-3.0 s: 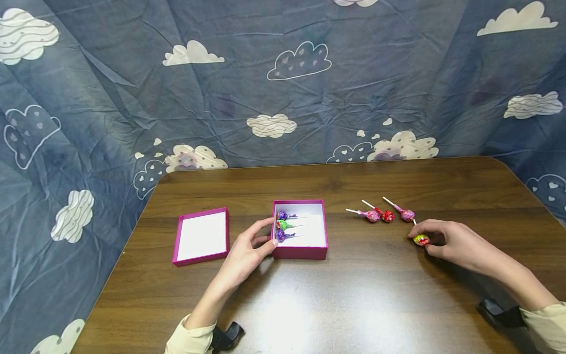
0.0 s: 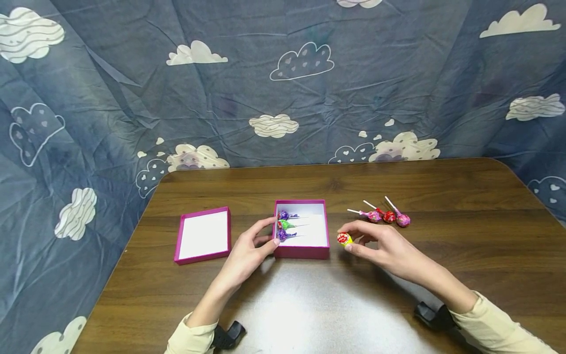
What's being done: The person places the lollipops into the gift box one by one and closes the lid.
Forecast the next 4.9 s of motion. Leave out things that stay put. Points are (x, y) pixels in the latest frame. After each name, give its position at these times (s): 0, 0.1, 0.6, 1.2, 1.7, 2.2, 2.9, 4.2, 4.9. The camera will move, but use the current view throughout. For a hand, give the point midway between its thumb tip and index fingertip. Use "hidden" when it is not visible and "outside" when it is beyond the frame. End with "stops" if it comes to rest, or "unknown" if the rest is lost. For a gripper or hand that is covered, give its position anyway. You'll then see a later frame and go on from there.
yellow lollipop: (345, 239) (344, 239) (321, 236) (300, 228) (289, 229) (284, 236) (284, 241) stops
right hand: (350, 239) (347, 239) (326, 235) (307, 229) (297, 230) (293, 239) (294, 243) (324, 220) (374, 216)

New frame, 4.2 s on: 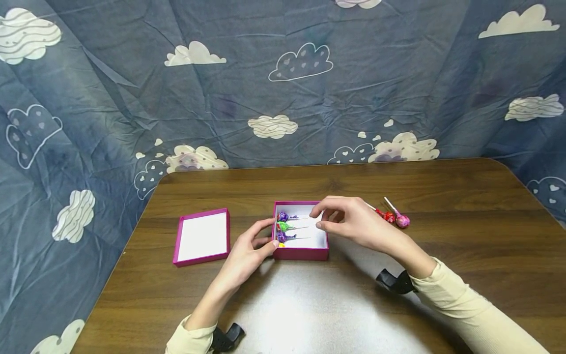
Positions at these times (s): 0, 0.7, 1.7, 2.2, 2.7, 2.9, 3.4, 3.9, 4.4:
pink lollipop: (402, 220) hidden (404, 224) (405, 230) (390, 242) (385, 242) (377, 241) (365, 237) (352, 237)
right hand: (323, 222) (373, 217) (405, 224) (409, 231) (392, 243) (387, 244) (380, 241) (370, 239) (356, 240)

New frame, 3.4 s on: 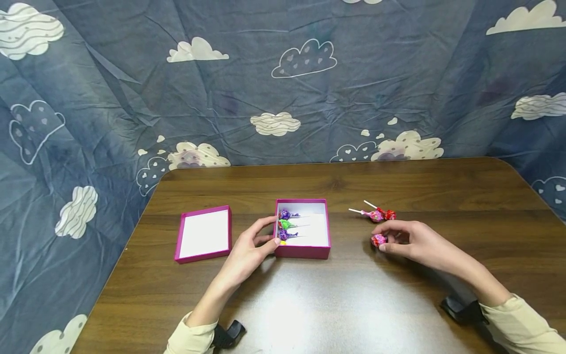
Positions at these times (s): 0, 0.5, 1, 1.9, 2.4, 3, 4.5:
pink lollipop: (379, 240) (368, 236) (355, 236) (330, 225) (310, 213) (298, 211) (295, 219)
right hand: (382, 240) (373, 239) (359, 239) (335, 226) (316, 215) (303, 213) (304, 219)

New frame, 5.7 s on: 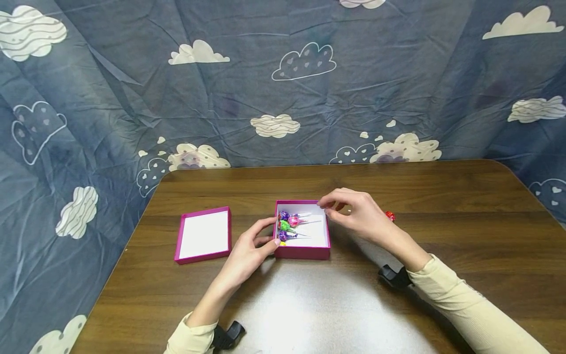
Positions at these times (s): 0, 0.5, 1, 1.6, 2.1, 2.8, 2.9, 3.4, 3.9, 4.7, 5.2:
red lollipop: (390, 216) (390, 216) (390, 216) (392, 221) (390, 227) (380, 229) (377, 229) (366, 219) (350, 212) (309, 212) (296, 225)
right hand: (330, 208) (366, 211) (391, 214) (397, 222) (393, 229) (382, 231) (381, 231) (371, 222) (355, 213) (315, 214) (303, 228)

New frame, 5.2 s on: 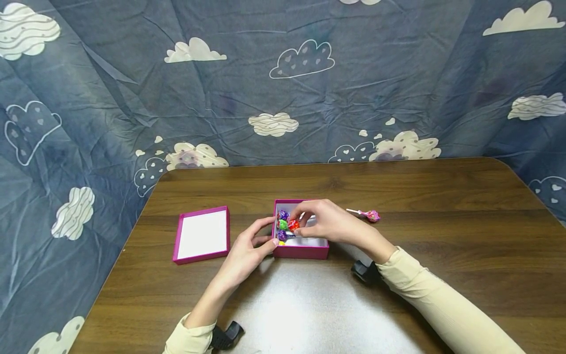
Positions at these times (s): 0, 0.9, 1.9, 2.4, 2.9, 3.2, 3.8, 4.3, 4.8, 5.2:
pink lollipop: (371, 215) (371, 215) (371, 215) (371, 215) (371, 216) (370, 216) (369, 216) (375, 227) (367, 233) (355, 230)
right hand: (301, 227) (299, 231) (302, 230) (302, 220) (329, 209) (354, 208) (379, 221) (378, 230) (371, 235) (358, 231)

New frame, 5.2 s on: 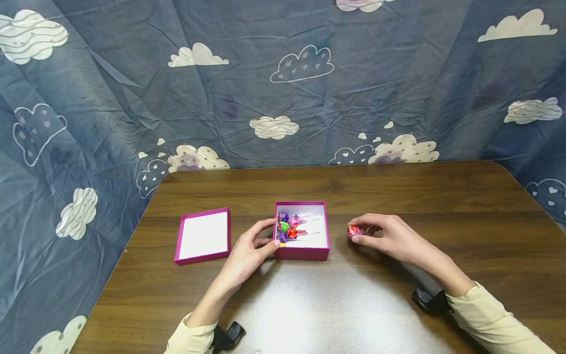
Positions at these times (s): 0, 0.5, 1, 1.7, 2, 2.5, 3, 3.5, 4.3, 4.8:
pink lollipop: (354, 231) (337, 223) (320, 218) (299, 227) (295, 233) (294, 241) (294, 242) (292, 242) (292, 242) hidden
left hand: (286, 231) (287, 230) (287, 230) (286, 230) (287, 230) (287, 230) (287, 229) (287, 230) (280, 228) (230, 227)
right hand: (358, 232) (342, 223) (327, 219) (305, 231) (302, 235) (302, 238) (304, 241) (303, 237) (298, 216) (249, 233)

